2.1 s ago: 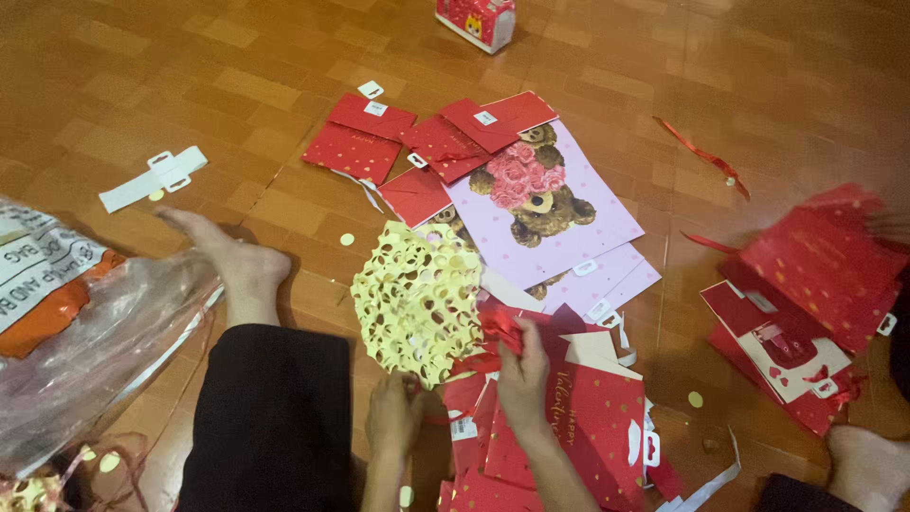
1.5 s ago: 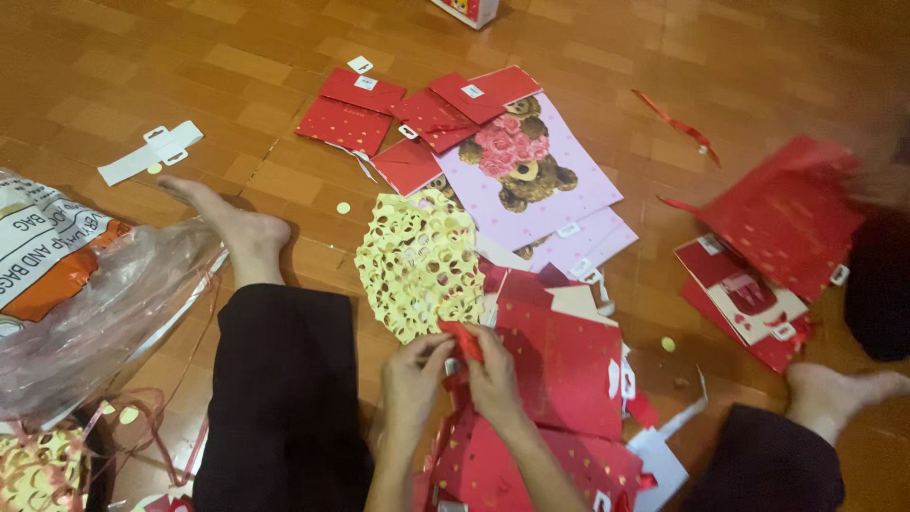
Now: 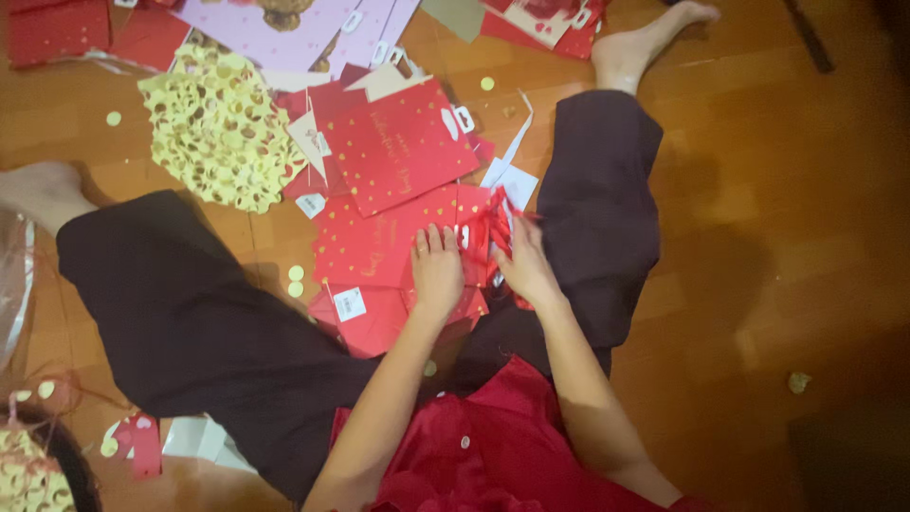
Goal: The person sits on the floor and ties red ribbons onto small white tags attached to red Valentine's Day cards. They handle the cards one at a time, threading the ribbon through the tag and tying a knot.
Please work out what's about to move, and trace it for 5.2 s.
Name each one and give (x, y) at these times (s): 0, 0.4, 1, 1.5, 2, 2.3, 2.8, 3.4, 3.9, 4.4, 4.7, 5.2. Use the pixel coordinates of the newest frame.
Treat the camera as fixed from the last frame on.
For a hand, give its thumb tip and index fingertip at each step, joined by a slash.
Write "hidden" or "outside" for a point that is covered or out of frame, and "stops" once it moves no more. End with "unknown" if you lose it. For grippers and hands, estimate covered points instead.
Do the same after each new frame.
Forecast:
bunch of red ribbons: (496, 235) (517, 216) (508, 238) (487, 223) stops
red Valentine's gift bag with gold hearts: (398, 145) (417, 149) (391, 131) stops
red ribbon: hidden hidden hidden hidden (437, 278) (412, 302) (470, 266) (469, 307) (466, 311) (457, 322) stops
left hand: (448, 253)/(441, 224) (443, 273)/(436, 251) (448, 267)/(428, 254) (447, 256)/(433, 255) (429, 251)/(441, 248) (383, 238)/(395, 232) (458, 264)/(462, 272) (454, 269)/(431, 257) (453, 272)/(426, 256) (435, 269)/(433, 259) (442, 271)/(436, 258) (434, 264)/(432, 254)
right hand: (496, 245)/(515, 210) (446, 208)/(457, 180) (511, 210)/(508, 206) (486, 238)/(494, 232) (439, 290)/(441, 283) (441, 351)/(445, 353) (466, 262)/(463, 256) (468, 262)/(465, 256) (462, 259)/(461, 254) (448, 268)/(450, 263) stops

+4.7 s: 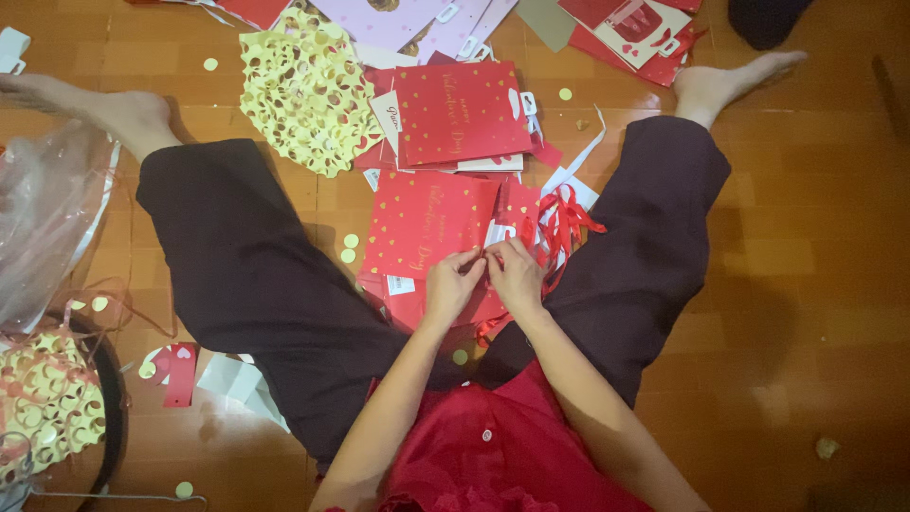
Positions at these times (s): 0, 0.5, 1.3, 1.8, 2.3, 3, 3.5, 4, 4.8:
red ribbon: (491, 316) (491, 309) (495, 285) (494, 286) (495, 284) (496, 311) stops
dark red heart-shaped tag: hidden hidden hidden hidden (582, 212) (464, 261) (468, 268) stops
left hand: (482, 261)/(478, 247) (475, 252)/(474, 242) (458, 246)/(459, 247) (461, 248)/(462, 249) (461, 247)/(464, 249) (455, 250)/(456, 240) (461, 256)/(464, 239) (473, 258)/(469, 249) (471, 255)/(468, 250)
right hand: (490, 255)/(492, 254) (488, 256)/(489, 250) (587, 237)/(580, 235) (572, 233)/(576, 232) (593, 218)/(598, 220) (489, 248)/(488, 235) (483, 257)/(482, 252) (484, 257)/(484, 251) (477, 263)/(478, 248)

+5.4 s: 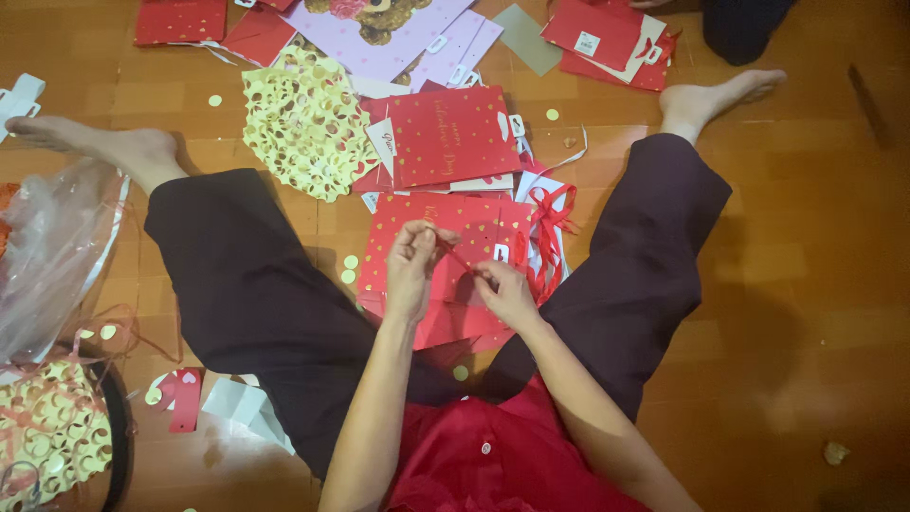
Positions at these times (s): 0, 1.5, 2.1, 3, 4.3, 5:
red ribbon: (455, 256) (459, 257) (458, 270) (449, 256) (468, 238) (472, 242)
left hand: (428, 235)/(432, 233) (445, 232)/(442, 232) (455, 272)/(451, 276) (438, 255)/(432, 234) (465, 246)/(464, 232) (472, 249)/(467, 239)
right hand: (480, 280)/(477, 269) (468, 289)/(470, 281) (481, 272)/(482, 269) (479, 275)/(480, 274) (492, 274)/(502, 244) (488, 260)/(498, 245)

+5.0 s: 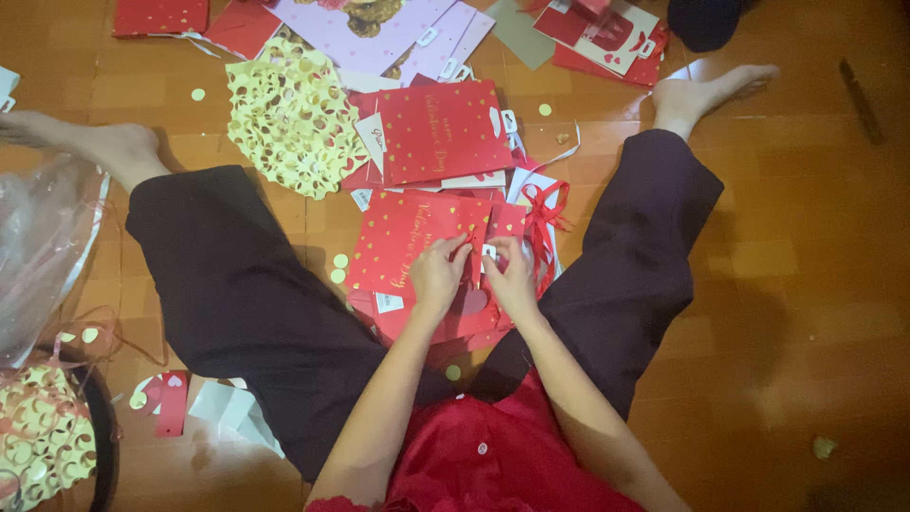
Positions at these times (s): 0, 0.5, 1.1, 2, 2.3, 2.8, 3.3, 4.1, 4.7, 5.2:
red ribbon: (468, 239) (467, 242) (470, 242) (472, 242) (472, 250) (475, 254) (505, 244) (488, 249) (474, 252) hidden
glossy red Valentine's gift bag: hidden hidden hidden hidden hidden hidden hidden (489, 160) (499, 143) (529, 163)
left hand: (468, 246)/(463, 236) (457, 250)/(463, 237) (464, 251)/(466, 239) (467, 253)/(470, 241) (470, 257)/(468, 243) (475, 251)/(465, 243) (467, 247)/(458, 246) (452, 240)/(438, 250) (443, 240)/(431, 251) (428, 224)/(419, 238)
right hand: (485, 257)/(495, 242) (489, 263)/(493, 246) (486, 264)/(491, 249) (480, 266)/(483, 249) (489, 256)/(482, 241) (489, 265)/(488, 260) (555, 238)/(554, 237) (470, 287)/(457, 251) (526, 184)/(527, 176) (480, 275)/(486, 244)

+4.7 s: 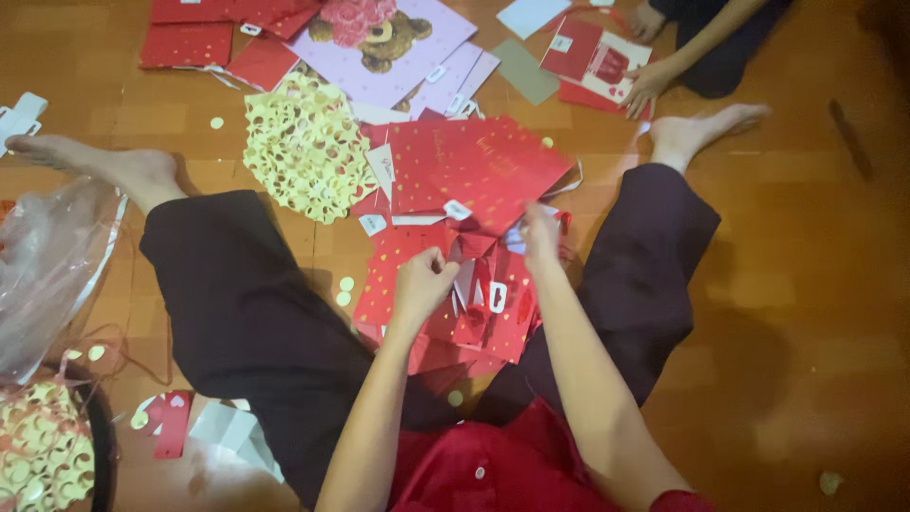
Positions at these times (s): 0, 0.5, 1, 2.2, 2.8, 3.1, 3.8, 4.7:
red Valentine's gift bag with gold hearts: (431, 282) (427, 276) (433, 266) (424, 169) stops
glossy red Valentine's gift bag: (505, 174) (542, 198) stops
red Valentine's gift bag with gold hearts: hidden hidden hidden (531, 256) (527, 218) (554, 218) (456, 260) (430, 283)
left hand: (451, 265)/(438, 275) (436, 249)/(427, 263) (438, 252)/(441, 256) (418, 290)/(401, 274) (418, 289)/(416, 280) (428, 282)/(433, 273) (434, 319)/(453, 292) (486, 304)/(466, 286)
right hand: (530, 212)/(529, 205) (486, 300)/(492, 270) (479, 299)/(485, 280) (465, 262)/(506, 209) (556, 247)/(557, 227) (617, 230)/(614, 210) (537, 227)/(523, 217) (538, 281)/(542, 265)

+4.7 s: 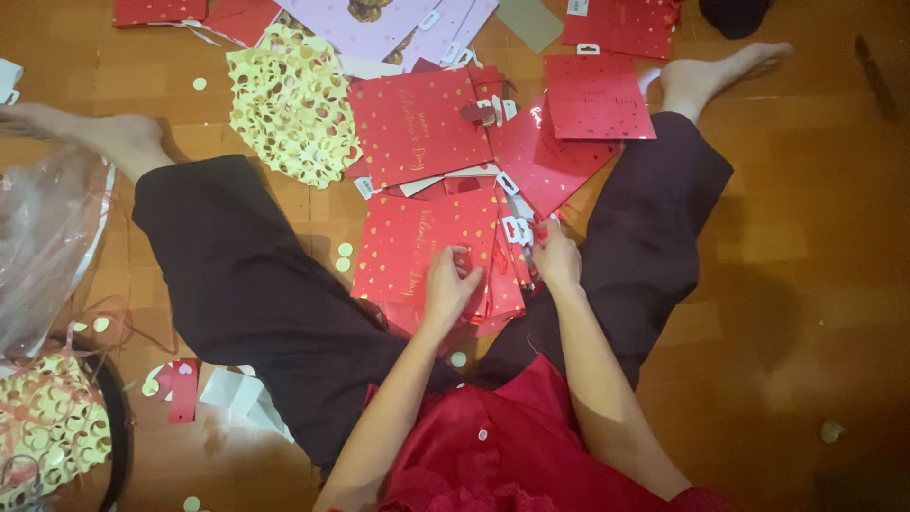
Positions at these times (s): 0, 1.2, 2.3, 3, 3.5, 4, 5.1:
red ribbon: (539, 232) (472, 299) (473, 290) (437, 251) (454, 223) (457, 248) (468, 262)
left hand: (485, 269)/(464, 251) (455, 261)/(454, 257) (466, 272)/(465, 264) (391, 234)/(392, 236) (407, 203)/(403, 207) (442, 214)/(443, 212) (458, 248)/(460, 225)
right hand: (540, 243)/(544, 227) (471, 278)/(470, 268) (482, 274)/(483, 269) (481, 263)/(486, 261) (482, 271)/(479, 250) (483, 279)/(475, 260) (485, 259)/(477, 243)

